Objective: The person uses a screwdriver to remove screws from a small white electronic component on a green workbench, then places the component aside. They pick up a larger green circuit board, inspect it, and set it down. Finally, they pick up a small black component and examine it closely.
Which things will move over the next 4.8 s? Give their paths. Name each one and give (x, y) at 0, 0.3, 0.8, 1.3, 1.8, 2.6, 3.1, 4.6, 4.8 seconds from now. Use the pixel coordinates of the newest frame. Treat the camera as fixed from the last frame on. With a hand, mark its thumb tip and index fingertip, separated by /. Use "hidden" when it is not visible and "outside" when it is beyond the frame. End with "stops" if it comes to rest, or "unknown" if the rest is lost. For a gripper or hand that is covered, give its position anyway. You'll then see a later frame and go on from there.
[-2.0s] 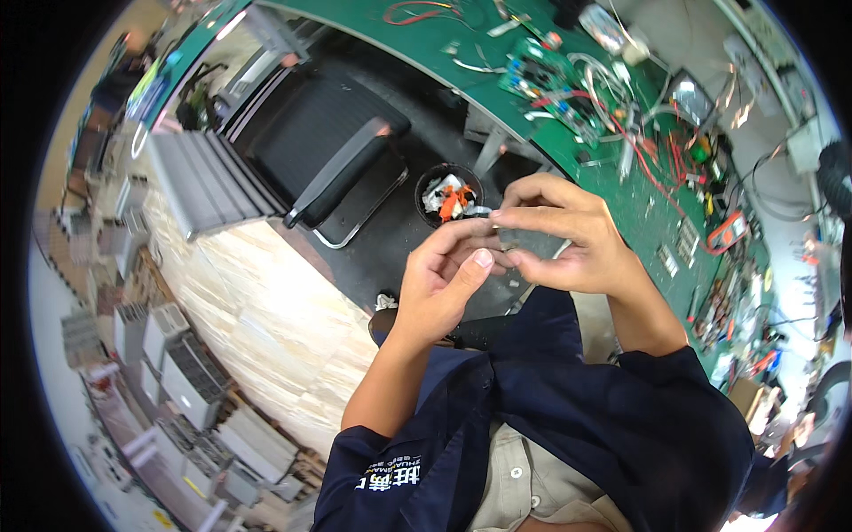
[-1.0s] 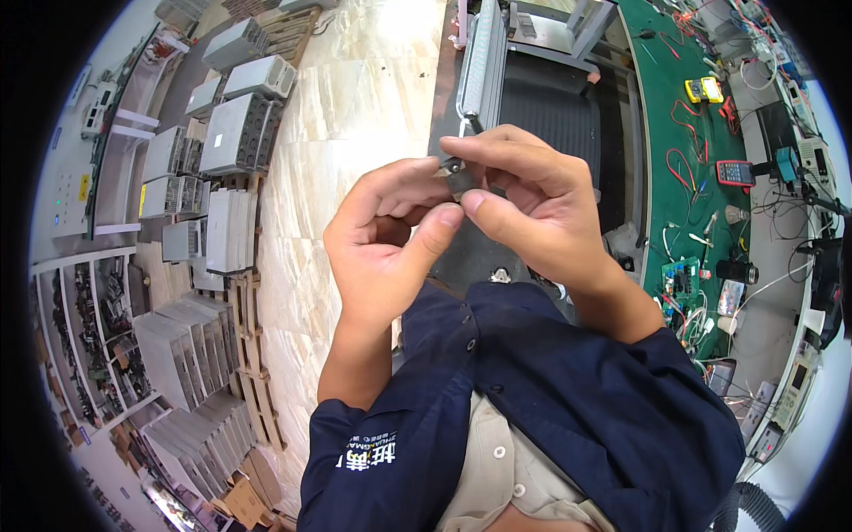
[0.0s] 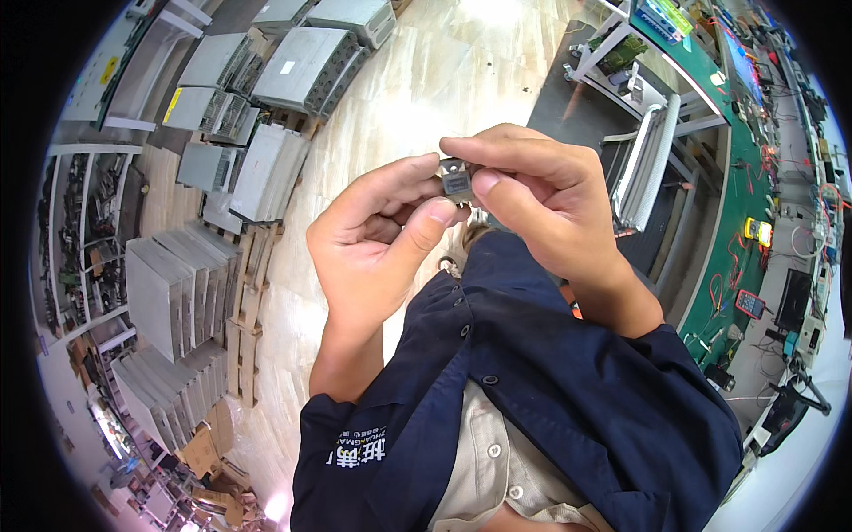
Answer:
small black transistor component: (455, 178) outside outside hidden hidden hidden hidden hidden hidden
left hand: (446, 205)/(429, 154) outside outside unknown
right hand: (482, 179)/(446, 145) outside outside unknown

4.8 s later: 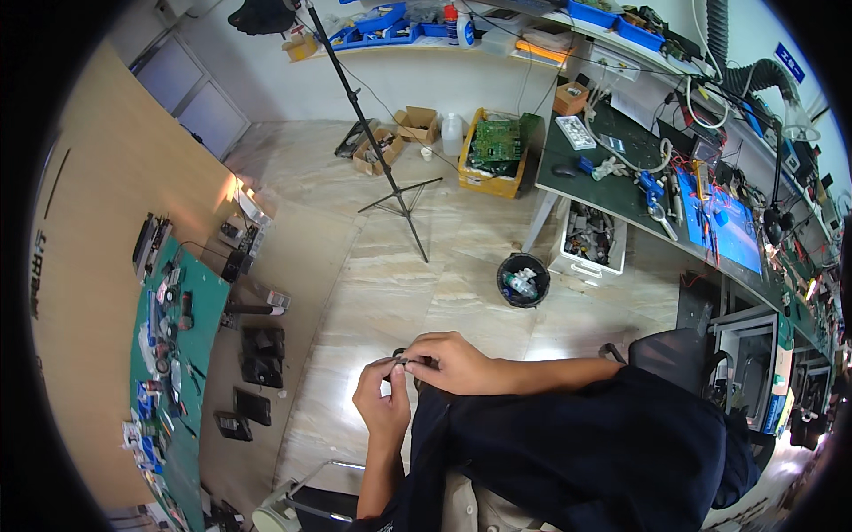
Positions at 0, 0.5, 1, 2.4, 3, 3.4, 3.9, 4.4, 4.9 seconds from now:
small black transistor component: (401, 360) (251, 223) (234, 166) (219, 70) (233, 49) (246, 43) (235, 48) (247, 41) (291, 27)
left hand: (395, 368)/(393, 364) (249, 224)/(248, 226) (231, 167)/(231, 171) (216, 71)/(218, 68) (230, 51)/(232, 48) (243, 44)/(245, 41) (232, 49)/(235, 46) (245, 41)/(247, 38) (289, 29)/(293, 26)
right hand: (408, 369)/(404, 362) (254, 228)/(255, 224) (233, 167)/(235, 165) (221, 68)/(220, 68) (236, 48)/(235, 47) (248, 41)/(247, 41) (236, 47)/(236, 47) (249, 40)/(249, 40) (292, 26)/(292, 26)

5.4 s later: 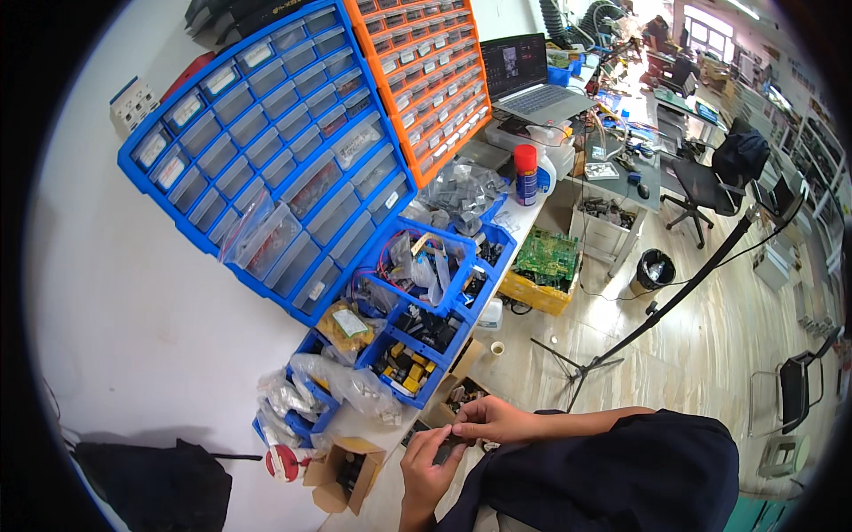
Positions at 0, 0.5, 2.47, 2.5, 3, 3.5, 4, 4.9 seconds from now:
small black transistor component: (451, 435) (448, 383) (501, 223) (501, 222) (496, 214) (513, 214) (513, 217) (519, 203)
left hand: (460, 446)/(446, 429) (455, 394)/(440, 379) (506, 227)/(499, 221) (505, 226)/(498, 221) (502, 220)/(494, 217) (514, 220)/(505, 216) stops
right hand: (455, 433)/(455, 438) (454, 381)/(453, 382) (509, 221)/(495, 225) (508, 221)/(495, 224) (503, 213)/(493, 214) (518, 209)/(515, 215) (519, 208)/(518, 214) (533, 181)/(532, 191)

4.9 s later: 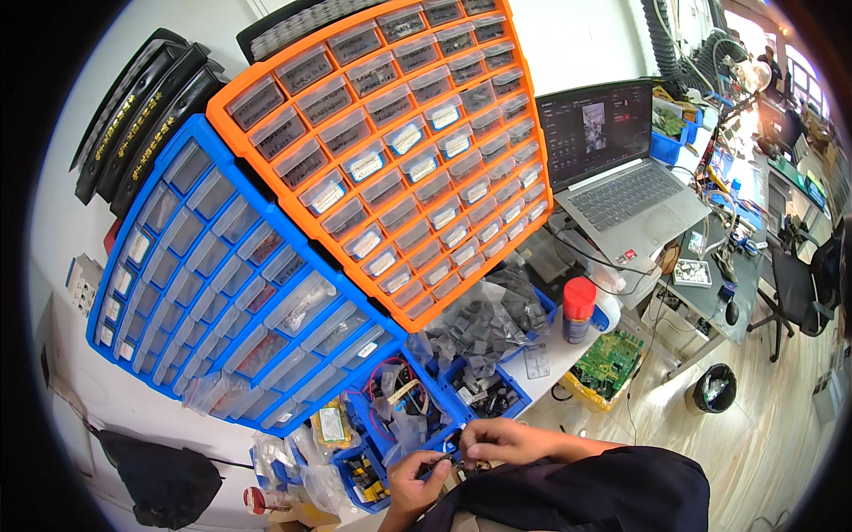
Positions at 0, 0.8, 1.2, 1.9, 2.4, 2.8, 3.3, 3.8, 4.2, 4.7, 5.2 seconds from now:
small black transistor component: (457, 456) (479, 448) (479, 445) (486, 444) (481, 457) (480, 461) (468, 468) (464, 466) (458, 475) (449, 482) (446, 481)
left hand: (446, 462)/(440, 456) (461, 457)/(456, 449) (469, 451)/(464, 443) (447, 473)/(441, 464) (477, 465)/(469, 461) (477, 470)/(470, 464) (463, 473)/(460, 470) (461, 472)/(455, 466) (455, 480)/(451, 476) (447, 487)/(444, 484) (443, 485)/(439, 484)
right hand: (475, 451)/(477, 453) (498, 442)/(500, 440) (490, 453)/(485, 446) (498, 448)/(493, 443) (492, 461)/(485, 457) (489, 464)/(483, 459) (478, 470)/(469, 464) (473, 470)/(464, 462) (466, 476)/(458, 471) (457, 484)/(453, 479) (453, 485)/(450, 479)

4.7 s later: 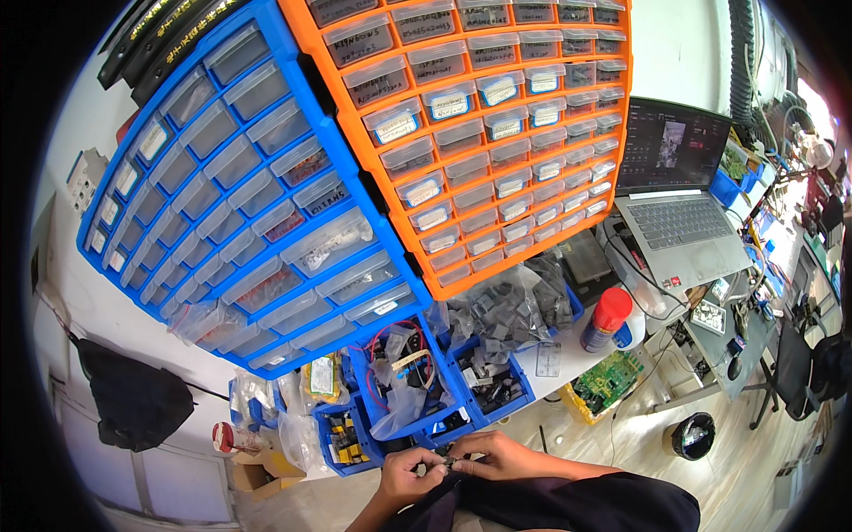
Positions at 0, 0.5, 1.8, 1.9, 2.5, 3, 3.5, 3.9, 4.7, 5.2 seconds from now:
small black transistor component: (447, 463) (444, 461) (448, 457) (450, 456) (477, 436) (494, 430) (480, 435) (488, 438) (502, 445) (506, 448)
left hand: (443, 467)/(439, 464) (439, 465)/(435, 463) (442, 458)/(437, 458) (442, 458)/(438, 458) (392, 480)/(384, 481) (386, 477)/(392, 473) (469, 437)/(464, 429) (479, 439)/(475, 435) (491, 444)/(488, 438) (496, 449)/(492, 442)
right hand: (458, 467)/(453, 461) (451, 467)/(449, 460) (457, 462)/(452, 455) (457, 462)/(453, 457) (482, 443)/(478, 439) (500, 434)/(495, 432) (489, 441)/(489, 438) (498, 442)/(495, 442) (514, 446)/(509, 449) (519, 451)/(518, 452)

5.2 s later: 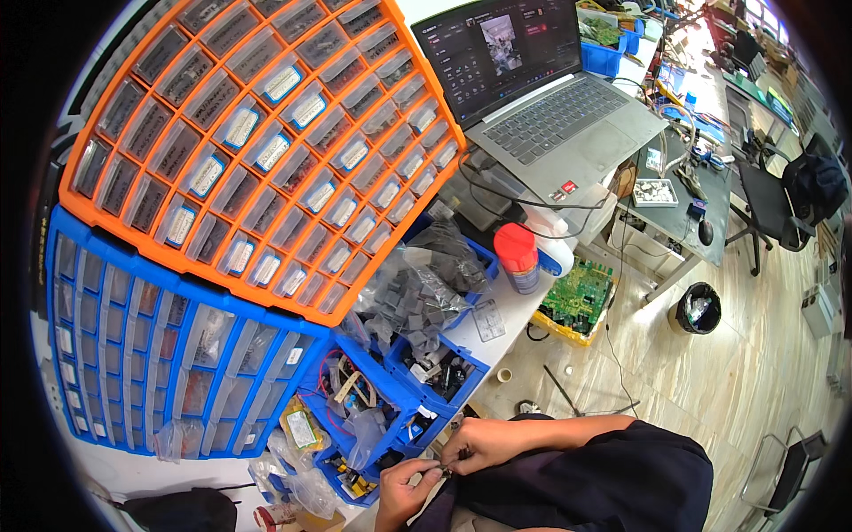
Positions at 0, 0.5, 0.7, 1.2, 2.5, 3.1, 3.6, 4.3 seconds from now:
small black transistor component: (445, 467) (444, 465) (442, 463) (442, 460) (425, 468) stops
left hand: (437, 469)/(434, 463) (436, 469)/(432, 462) (437, 468)/(431, 460) (438, 464)/(432, 457) (422, 469)/(418, 460) stops
right hand: (454, 468)/(456, 469) (452, 467)/(449, 467) (451, 465)/(446, 465) (450, 463)/(448, 461) (430, 475)/(432, 467) stops

